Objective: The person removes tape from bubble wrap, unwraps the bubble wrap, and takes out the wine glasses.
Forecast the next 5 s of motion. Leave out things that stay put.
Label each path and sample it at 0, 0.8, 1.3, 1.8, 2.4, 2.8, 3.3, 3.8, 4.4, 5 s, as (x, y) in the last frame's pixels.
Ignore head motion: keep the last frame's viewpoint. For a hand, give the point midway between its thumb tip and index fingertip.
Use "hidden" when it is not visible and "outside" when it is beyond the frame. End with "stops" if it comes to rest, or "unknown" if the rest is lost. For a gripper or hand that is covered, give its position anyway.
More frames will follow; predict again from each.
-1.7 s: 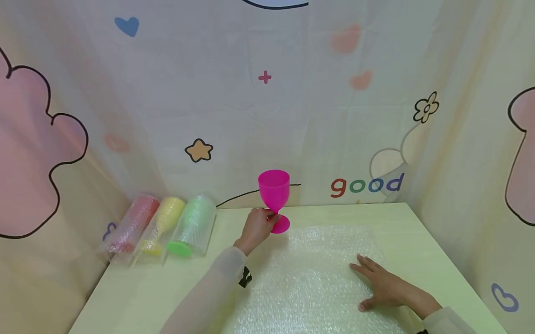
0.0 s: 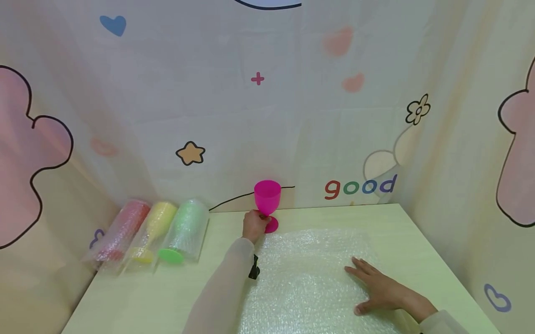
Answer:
green plastic wine glass: (184, 231) (184, 231) (184, 231) (184, 231) (184, 231) (190, 230) (193, 230) (195, 231) (201, 224) (228, 241)
clear bubble wrap sheet: (186, 232) (186, 232) (186, 232) (186, 232) (186, 232) (194, 231) (197, 231) (200, 232) (206, 227) (233, 244)
left hand: (272, 215) (270, 216) (258, 221) (224, 212) (198, 216) (197, 219) (199, 220) (198, 220) (203, 216) (228, 231)

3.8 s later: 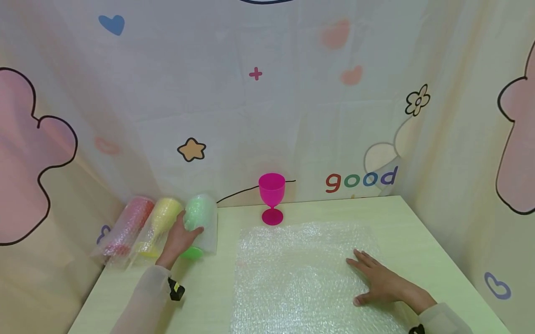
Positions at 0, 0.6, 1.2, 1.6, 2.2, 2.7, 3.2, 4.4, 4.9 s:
green plastic wine glass: (197, 225) (202, 217) (228, 233) (255, 246) (278, 258) (290, 268) stops
clear bubble wrap sheet: (201, 225) (207, 220) (233, 236) (259, 249) (282, 261) (294, 270) stops
left hand: (201, 215) (205, 211) (230, 225) (253, 235) (274, 245) (284, 251) (283, 254) (290, 259) (295, 262)

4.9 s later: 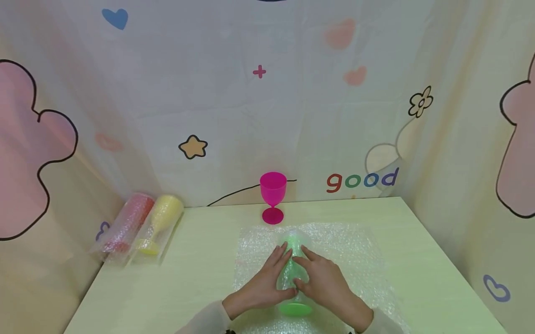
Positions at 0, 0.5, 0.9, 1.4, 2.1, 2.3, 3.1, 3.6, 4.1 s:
clear bubble wrap sheet: (294, 273) (295, 273) (294, 273) (294, 273) (294, 274) (294, 273) (298, 278) (302, 279) (304, 278)
right hand: (294, 263) (297, 273) (299, 273) (300, 271) (303, 266) (302, 266) (299, 268) (303, 239) (305, 234)

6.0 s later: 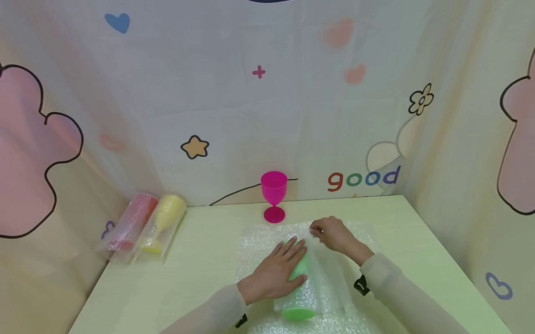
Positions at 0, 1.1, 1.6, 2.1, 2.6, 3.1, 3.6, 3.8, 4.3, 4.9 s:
green plastic wine glass: hidden (294, 275) (292, 275) (293, 275) (291, 276) (290, 274) (289, 277) (288, 278) (286, 278) (279, 278)
right hand: (311, 228) (334, 237) (334, 232) (308, 230) (314, 224) (302, 229) (292, 227) (295, 224) (305, 228) (321, 264)

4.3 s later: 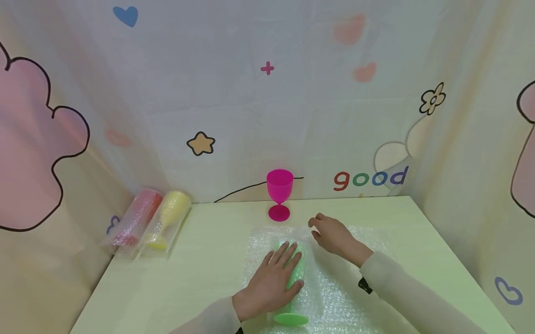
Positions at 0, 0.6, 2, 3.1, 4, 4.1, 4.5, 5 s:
green plastic wine glass: (291, 277) (284, 278) (272, 279) (255, 279) (244, 282) (243, 283) stops
clear bubble wrap sheet: (316, 276) (314, 276) (310, 276) (303, 276) (298, 277) (298, 278) (296, 278) (293, 278)
left hand: (303, 260) (291, 251) (279, 250) (245, 257) (233, 265) (231, 266) (228, 269) (226, 263)
right hand: (311, 228) (327, 264) stops

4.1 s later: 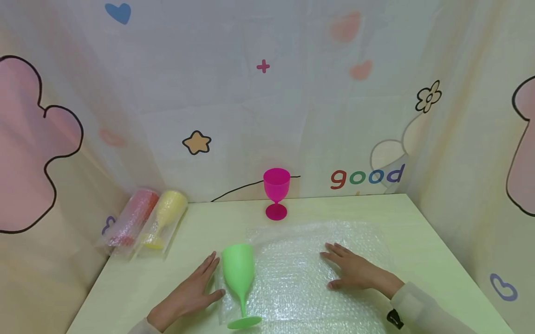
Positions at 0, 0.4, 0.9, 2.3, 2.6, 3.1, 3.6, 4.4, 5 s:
green plastic wine glass: (240, 282) (236, 283) (236, 283) (237, 282) (238, 282) (232, 264) (225, 235) (230, 197) (237, 180)
left hand: (228, 266) (225, 269) (223, 263) (247, 297) (247, 297) (242, 281) (236, 252) (240, 216) (247, 198)

